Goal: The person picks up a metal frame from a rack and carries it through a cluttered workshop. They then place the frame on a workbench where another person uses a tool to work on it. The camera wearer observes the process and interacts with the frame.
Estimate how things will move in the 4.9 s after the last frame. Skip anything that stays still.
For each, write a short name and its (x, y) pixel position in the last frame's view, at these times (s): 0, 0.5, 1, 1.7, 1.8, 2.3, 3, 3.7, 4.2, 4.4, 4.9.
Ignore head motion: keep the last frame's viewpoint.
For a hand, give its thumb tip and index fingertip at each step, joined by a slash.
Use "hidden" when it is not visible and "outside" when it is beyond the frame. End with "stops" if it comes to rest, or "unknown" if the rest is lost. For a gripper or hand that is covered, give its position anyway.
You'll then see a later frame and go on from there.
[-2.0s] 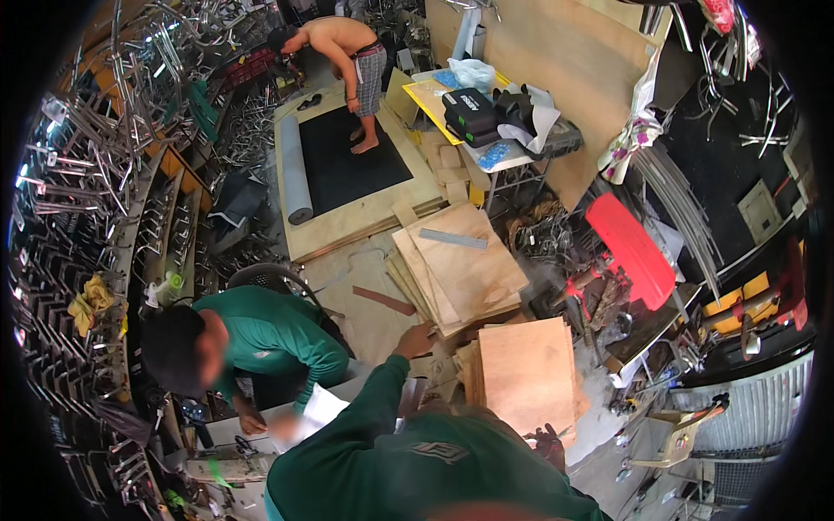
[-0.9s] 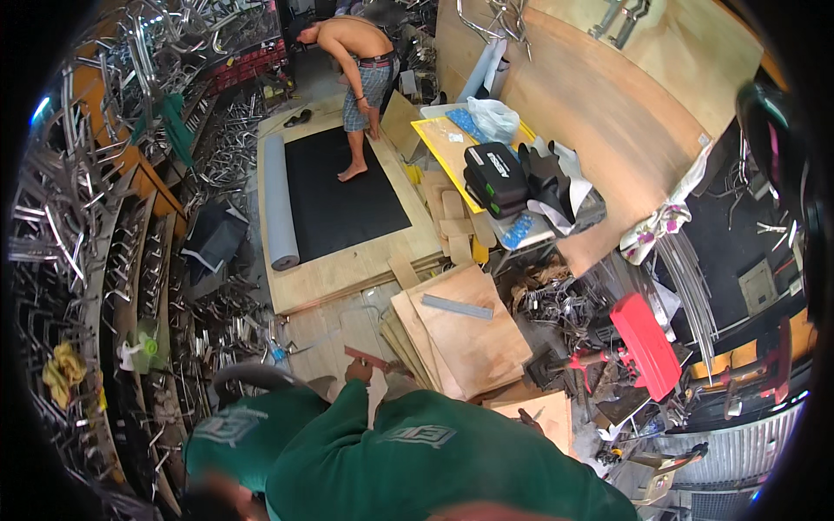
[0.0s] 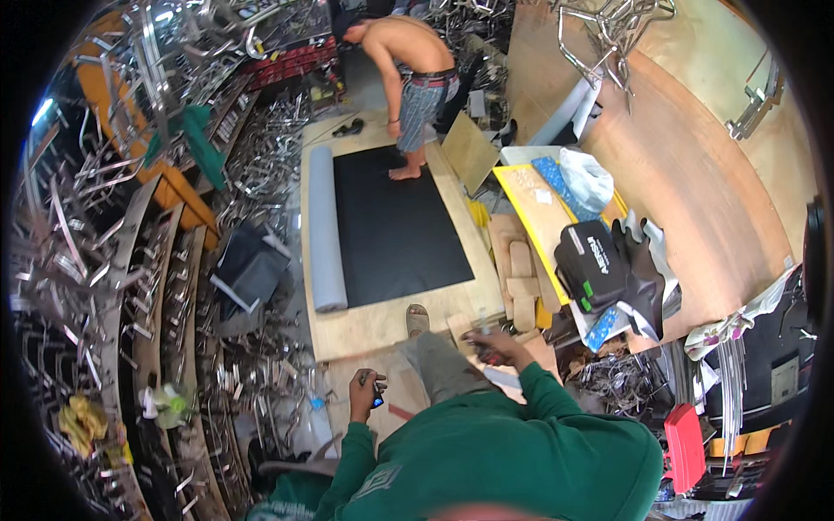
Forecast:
red and black tape measure: (487, 354) (417, 240) (413, 194) (485, 244) (490, 248) hidden hidden (494, 130) hidden hidden hidden
metallic box vape: (377, 395) (382, 232) (392, 171) hidden hidden hidden hidden (490, 120) (495, 134) stops
white marker pen: hidden (403, 216) (408, 170) hidden hidden hidden hidden (494, 120) (503, 134) stops
left hand: (374, 373)/(377, 373) (367, 212)/(380, 216) (348, 195)/(350, 202) (361, 270)/(360, 276) (365, 268)/(362, 275) (346, 269)/(343, 279) (348, 175)/(349, 186) outside outside outside outside
right hand: (472, 334)/(469, 343) (389, 223)/(398, 239) (395, 170)/(398, 190) (472, 231)/(478, 242) (480, 241)/(489, 250) (476, 212)/(475, 226) (481, 168)/(483, 185) (487, 119)/(492, 132) (496, 131)/(499, 146) stops

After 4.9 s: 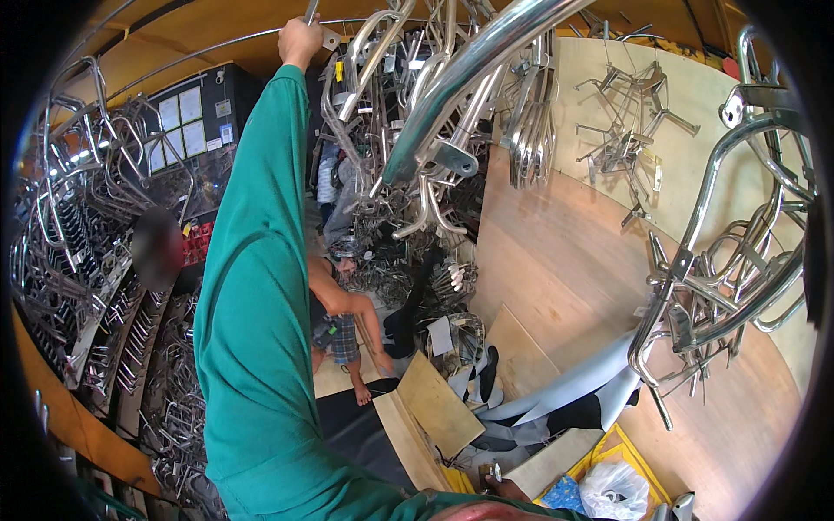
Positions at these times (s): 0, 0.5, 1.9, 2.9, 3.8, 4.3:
chrome tubular luggage rack frame: (326, 59) (315, 44) outside outside outside outside
metallic box vape: (485, 474) hidden (341, 492) outside outside outside
white marker pen: (498, 472) (498, 470) (366, 481) outside outside outside
left hand: (319, 17)/(311, 22) (322, 64)/(305, 65) unknown
right hand: (489, 476)/(490, 494) (486, 475)/(488, 487) (357, 484)/(340, 509) outside outside outside

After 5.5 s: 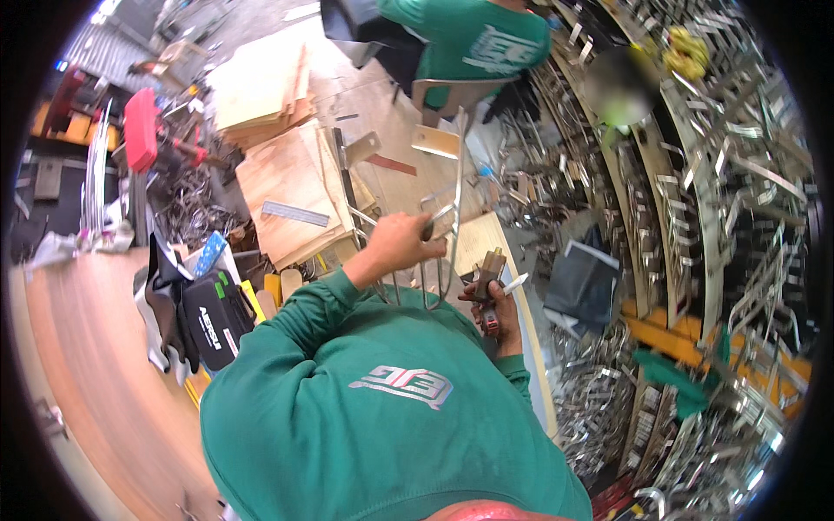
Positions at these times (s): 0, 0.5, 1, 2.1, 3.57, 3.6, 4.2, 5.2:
chrome tubular luggage rack frame: (407, 208) (298, 189) (262, 115) outside outside outside outside outside
red and black tape measure: (489, 320) (466, 188) (356, 72) outside outside stops
metallic box vape: (490, 272) (435, 156) (339, 55) outside hidden hidden hidden outside
white marker pen: (515, 284) (451, 140) (351, 46) outside stops
left hand: (442, 250)/(422, 232) (337, 189)/(321, 195) (296, 120)/(281, 123) outside outside outside outside outside
right hand: (493, 281)/(477, 278) (440, 158)/(429, 182) (333, 62)/(331, 66) outside outside stops

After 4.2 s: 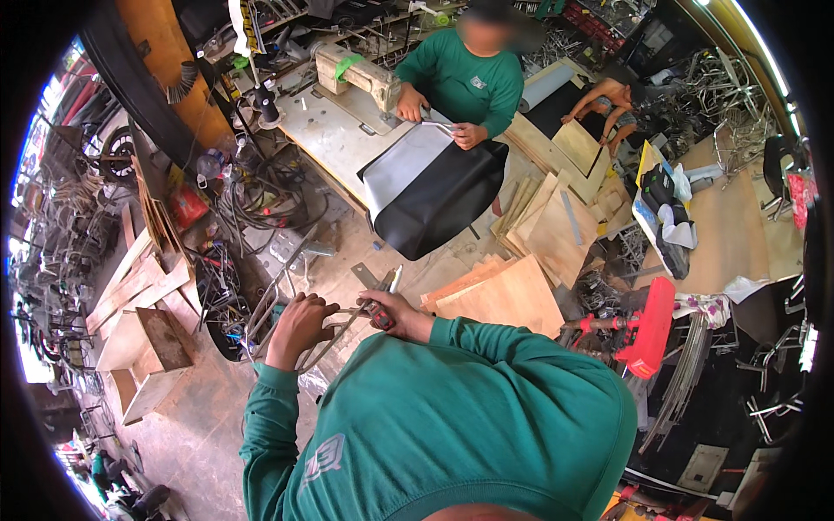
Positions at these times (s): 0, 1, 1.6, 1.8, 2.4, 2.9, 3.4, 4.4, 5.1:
chrome tubular luggage rack frame: (300, 310) (345, 311) (356, 308) (352, 317) (343, 343) (329, 362) (335, 359) (327, 374) (302, 340)
red and black tape measure: (379, 315) (395, 300) (407, 300) (405, 303) (401, 329) (381, 357) (394, 358) (387, 364) (414, 348)
metallic box vape: hidden (401, 264) (397, 275) (396, 279) (393, 290) (380, 315) (396, 313) (385, 324) (421, 310)
white marker pen: (395, 280) (413, 262) (422, 264) (421, 270) (421, 291) (391, 310) (409, 310) (395, 317) (430, 308)
left hand: (330, 333)/(337, 311) (360, 277)/(366, 246) (345, 258)/(347, 240) (337, 282)/(343, 272) (322, 297)/(322, 296) (283, 334)/(274, 321) (286, 326)/(286, 333) (291, 371)/(280, 347) (296, 352)/(290, 334)
right hand: (362, 295)/(362, 299) (381, 279)/(382, 288) (392, 279)/(387, 280) (392, 285)/(389, 288) (390, 305)/(390, 309) (363, 333)/(363, 330) (376, 332)/(369, 327) (367, 347)/(361, 335) (405, 329)/(408, 327)

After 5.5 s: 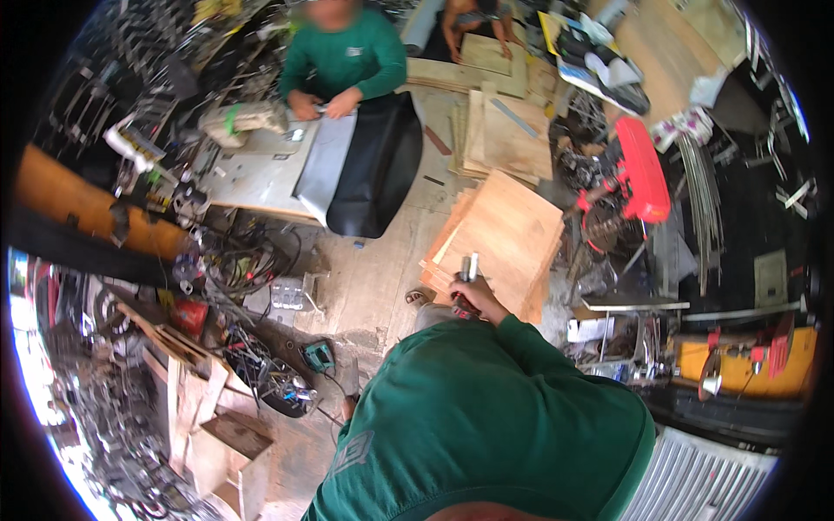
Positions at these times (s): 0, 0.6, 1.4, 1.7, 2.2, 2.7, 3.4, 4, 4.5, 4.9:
chrome tubular luggage rack frame: (323, 367) (315, 376) (326, 389) (314, 399) (317, 417) (339, 440) (344, 431) (262, 349) (219, 283) (205, 260)
red and black tape measure: (464, 306) (390, 328) (364, 350) (350, 374) (343, 383) (358, 415) (358, 411) (289, 342) (245, 289) (220, 275)
metallic box vape: (465, 271) (372, 294) (331, 331) (314, 361) (305, 377) (325, 419) (332, 425) (260, 344) (220, 272) (212, 249)
white marker pen: (474, 266) (379, 286) (332, 321) (313, 351) (301, 366) (321, 411) hidden hidden (222, 263) (213, 241)
left hand: (356, 397)/(350, 389) (315, 399)/(298, 389) (345, 409)/(332, 408) (330, 411)/(319, 413) (319, 416)/(316, 426) (343, 431)/(339, 441) (354, 425)/(348, 444) (278, 348)/(266, 336) (227, 290)/(220, 282) (208, 271)/(205, 261)
right hand: (450, 285)/(453, 285) (364, 316)/(366, 313) (339, 350)/(344, 352) (325, 379)/(327, 381) (320, 393)/(314, 388) (345, 430)/(339, 432) (350, 426)/(341, 425) (271, 349)/(255, 344) (225, 289)/(227, 285) (210, 265)/(213, 261)

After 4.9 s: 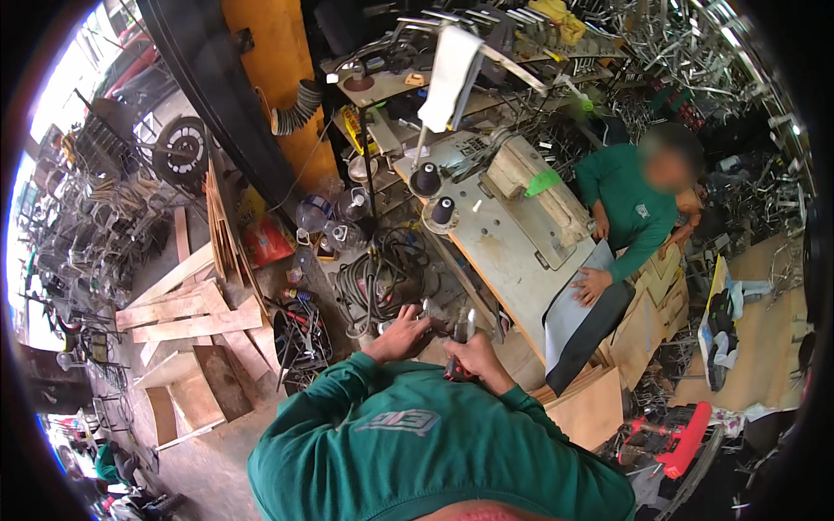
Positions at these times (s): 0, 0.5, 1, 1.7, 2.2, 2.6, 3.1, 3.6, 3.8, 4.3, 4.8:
chrome tubular luggage rack frame: (437, 326) (416, 308) (421, 308) (418, 303) (418, 313) (425, 345) outside outside outside outside outside
red and black tape measure: (457, 370) (431, 340) (428, 349) (427, 353) (443, 344) (453, 387) (435, 458) outside outside outside outside
metallic box vape: (461, 328) (459, 301) (454, 317) (451, 321) (456, 303) (455, 339) (427, 416) (348, 510) outside outside outside
white marker pen: (470, 323) (467, 303) hidden hidden (468, 297) (467, 336) (434, 403) (337, 507) outside outside outside
left hand: (429, 337)/(434, 325) (324, 166)/(321, 161) (310, 82)/(309, 84) (318, 89)/(311, 94) (406, 293)/(407, 283) (474, 397)/(448, 375) (441, 464)/(445, 453) outside outside outside outside
right hand: (449, 345)/(450, 339) (432, 308)/(438, 302) (433, 321)/(440, 317) (430, 322)/(437, 319) (432, 314)/(435, 314) (436, 354)/(441, 358) (418, 425)/(420, 426) (347, 516)/(345, 512) outside outside outside

